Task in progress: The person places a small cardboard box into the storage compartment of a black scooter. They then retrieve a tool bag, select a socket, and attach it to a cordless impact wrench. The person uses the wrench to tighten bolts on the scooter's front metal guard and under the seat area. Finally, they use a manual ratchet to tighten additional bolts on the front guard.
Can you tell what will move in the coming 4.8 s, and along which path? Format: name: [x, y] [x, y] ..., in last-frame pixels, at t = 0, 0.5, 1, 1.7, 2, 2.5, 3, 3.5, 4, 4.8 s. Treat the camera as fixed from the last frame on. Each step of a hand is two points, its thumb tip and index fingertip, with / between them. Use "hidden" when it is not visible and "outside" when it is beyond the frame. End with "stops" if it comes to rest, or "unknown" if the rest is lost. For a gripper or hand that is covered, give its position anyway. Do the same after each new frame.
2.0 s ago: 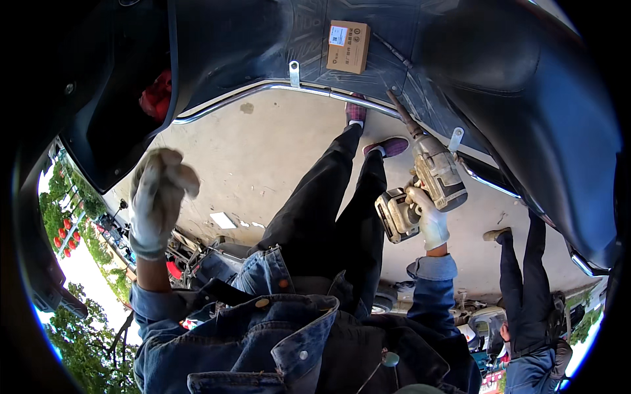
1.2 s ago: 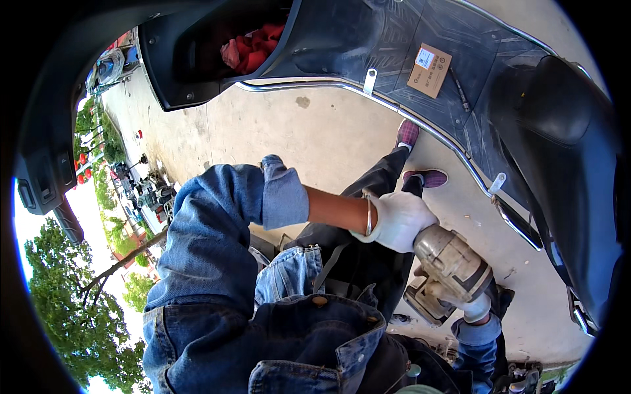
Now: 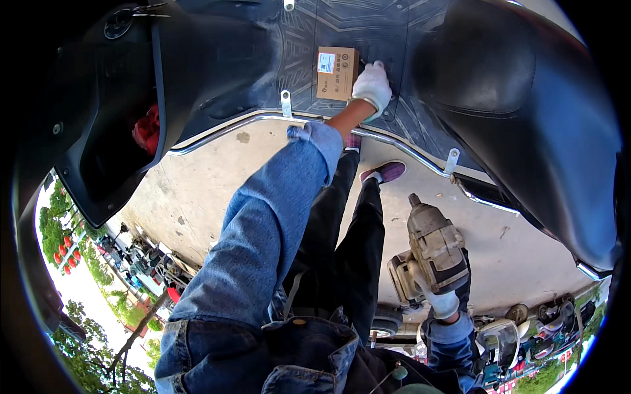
cordless impact wrench: [434, 250] [433, 237] [417, 210] [405, 251] [390, 291] [302, 324] [192, 303] [177, 292] [173, 271] [205, 257]
long rusty brown socket: [340, 99] [360, 51] [360, 51] [360, 51] [360, 51] hidden hidden hidden hidden hidden
long dark steel socket: [378, 77] [382, 79] [360, 123] [312, 201] [286, 243] [238, 272] [186, 260] [169, 243] [173, 239] [202, 228]
left hand: [387, 78]/[379, 68] [397, 79]/[379, 87] [350, 114]/[367, 121] [313, 191]/[329, 194] [293, 233]/[303, 238] [236, 267]/[251, 272] [178, 259]/[185, 263] [159, 246]/[164, 250] [169, 227]/[165, 234] [202, 208]/[200, 212]
right hand: [413, 269]/[418, 249] [404, 249]/[412, 228] [389, 227]/[388, 201] [385, 279]/[377, 255] [380, 311]/[368, 288] [315, 338]/[305, 317] [212, 318]/[211, 300] [195, 299]/[190, 281] [183, 287]/[190, 271] [210, 278]/[221, 263]

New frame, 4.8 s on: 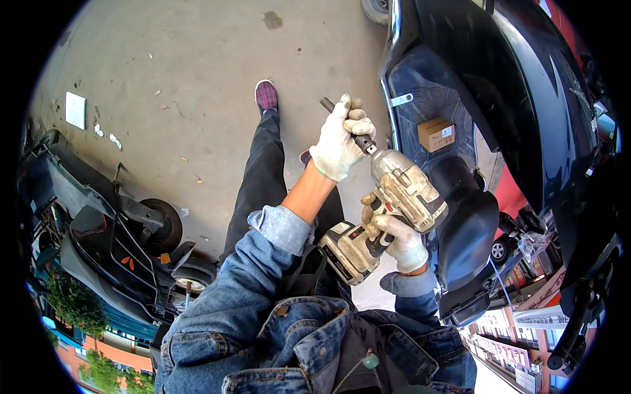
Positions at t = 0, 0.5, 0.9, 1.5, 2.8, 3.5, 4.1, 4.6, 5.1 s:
cordless impact wrench: [403, 195] [405, 202] [421, 182] [438, 137] [443, 131] [454, 135] [501, 110] [500, 103] [499, 102]
long dark steel socket: [347, 125] [366, 135] [394, 122] [419, 110] [419, 104] [425, 108] [474, 91] [472, 86] [472, 86]
left hand: [345, 95]/[353, 103] [369, 112]/[376, 122] [410, 141]/[412, 144] [384, 157]/[388, 156] [370, 143]/[376, 145] [387, 126]/[387, 119] [400, 95]/[402, 89] [403, 94]/[402, 88] [405, 91]/[399, 89]
right hand: [380, 219]/[372, 199] [381, 216]/[382, 196] [404, 189]/[403, 188] [426, 144]/[423, 141] [431, 138]/[429, 137] [442, 145]/[439, 144] [492, 117]/[491, 110] [493, 110]/[489, 108] [491, 111]/[489, 107]

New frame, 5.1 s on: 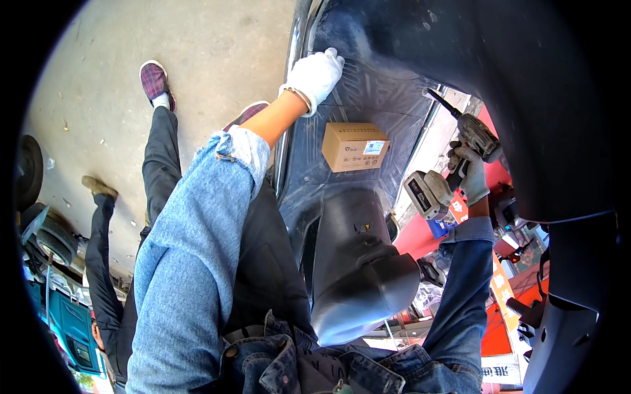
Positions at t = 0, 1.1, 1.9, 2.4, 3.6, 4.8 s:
cordless impact wrench: [475, 141] [474, 136] [470, 145] [417, 219] hidden [65, 210]
long dark steel socket: [444, 103] [439, 100] [442, 106] [358, 108] hidden [154, 211]
left hand: [336, 70]/[329, 64] [362, 98]/[364, 83] [316, 153]/[318, 144] [295, 71]/[300, 76] unknown
right hand: [459, 148]/[456, 142] [463, 148]/[461, 140] [454, 151]/[454, 143] [377, 246]/[372, 215] unknown

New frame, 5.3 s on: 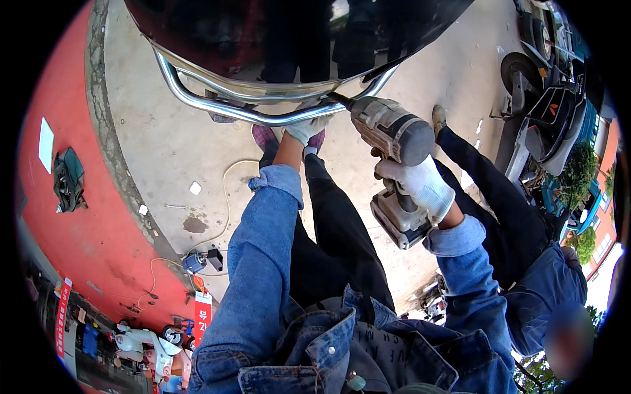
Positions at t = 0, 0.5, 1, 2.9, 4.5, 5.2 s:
cordless impact wrench: [392, 135] [379, 134] [377, 139] [256, 209] [255, 226] [276, 224]
long dark steel socket: [339, 98] [333, 99] [336, 100] [226, 133] [226, 186] [299, 207]
left hand: [315, 95]/[325, 93] [306, 90]/[323, 86] [309, 93]/[322, 89] [217, 90]/[219, 95] [237, 182]/[243, 192] [187, 117]/[190, 122]
right hand: [379, 167]/[378, 154] [393, 158]/[393, 140] [376, 162]/[381, 152] [228, 240]/[242, 209] [255, 237]/[242, 235] [278, 231]/[260, 231]

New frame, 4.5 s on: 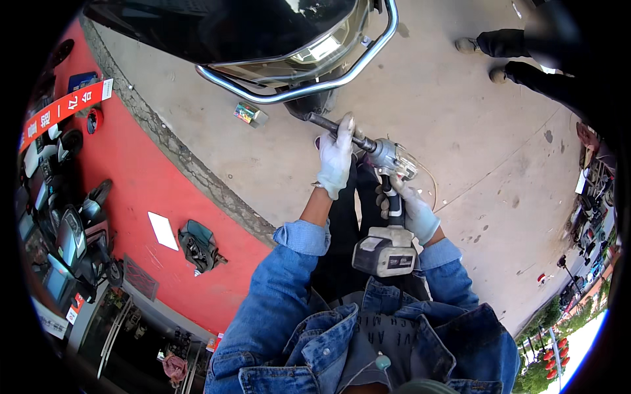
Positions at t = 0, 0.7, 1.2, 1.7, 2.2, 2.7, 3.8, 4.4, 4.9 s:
cordless impact wrench: [391, 167] [414, 182] [396, 172] [389, 169] [371, 159] [315, 118] [312, 107] [315, 108] [311, 106]
long dark steel socket: [340, 131] [429, 154] [422, 163] [395, 159] [347, 144] [288, 93] [280, 85] stops
scooter front wheel with black fender: [311, 102] [311, 102] [321, 84] [338, 80] [361, 78] [355, 79] stops
left hand: [348, 116]/[360, 129] [277, 125]/[283, 130] [271, 85]/[275, 83] [299, 89]/[305, 88] [327, 92]/[334, 100] [301, 84]/[320, 77] [284, 78]/[310, 72] [291, 78]/[312, 72] [295, 81]/[317, 76]
right hand: [396, 177]/[382, 189] [419, 187]/[401, 197] [401, 180]/[383, 183] [390, 173]/[376, 182] [367, 165]/[363, 173] [308, 127]/[309, 139] [304, 118]/[304, 121] [307, 117]/[305, 122] [302, 116]/[299, 120]

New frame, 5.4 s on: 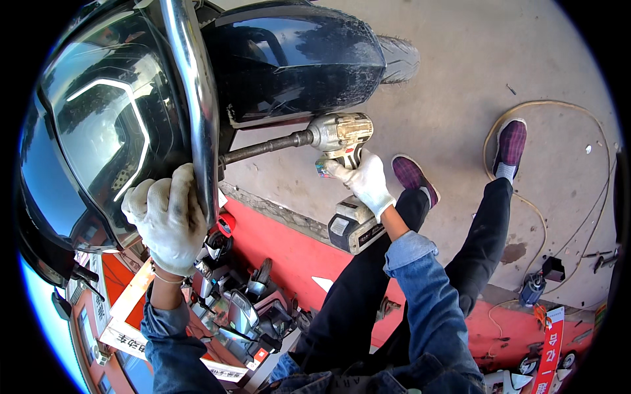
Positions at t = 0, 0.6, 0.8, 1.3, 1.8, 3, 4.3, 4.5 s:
cordless impact wrench: [341, 135] [339, 132] [339, 132] [353, 132] [511, 150] [506, 19] [169, 214] [169, 214]
long dark steel socket: [266, 147] [261, 147] [261, 149] [276, 149] [433, 109] outside [131, 178] [131, 178]
left hand: [183, 191]/[189, 165] [180, 196]/[187, 170] [180, 197]/[184, 171] [238, 204]/[238, 181] [225, 176]/[232, 165] [240, 179]/[245, 171] [261, 146]/[253, 134] [252, 156]/[244, 145]
right hand: [327, 165]/[346, 160] [328, 157]/[340, 153] [327, 157]/[338, 154] [340, 162]/[356, 152] [494, 180]/[496, 179] [489, 31]/[498, 13] [217, 212]/[221, 201] [220, 227]/[218, 215]

